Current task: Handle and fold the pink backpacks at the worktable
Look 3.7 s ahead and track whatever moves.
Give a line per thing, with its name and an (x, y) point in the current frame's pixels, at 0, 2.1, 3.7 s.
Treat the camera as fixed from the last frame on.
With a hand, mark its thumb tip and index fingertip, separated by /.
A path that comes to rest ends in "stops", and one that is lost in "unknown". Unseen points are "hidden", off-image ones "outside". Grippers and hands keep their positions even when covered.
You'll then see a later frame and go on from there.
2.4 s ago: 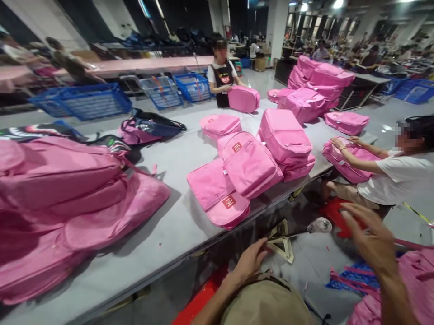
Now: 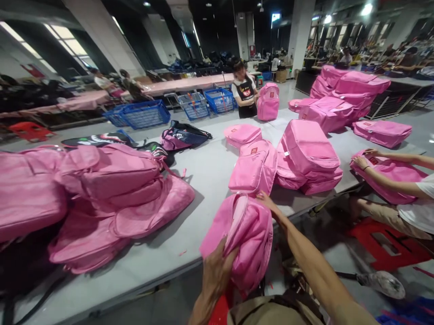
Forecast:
pink backpack: (240, 238) (356, 309) (357, 276)
left hand: (235, 246)/(232, 241) (363, 287)/(362, 258) (397, 249)/(364, 249)
right hand: (255, 198)/(259, 191) outside (401, 251)/(400, 273)

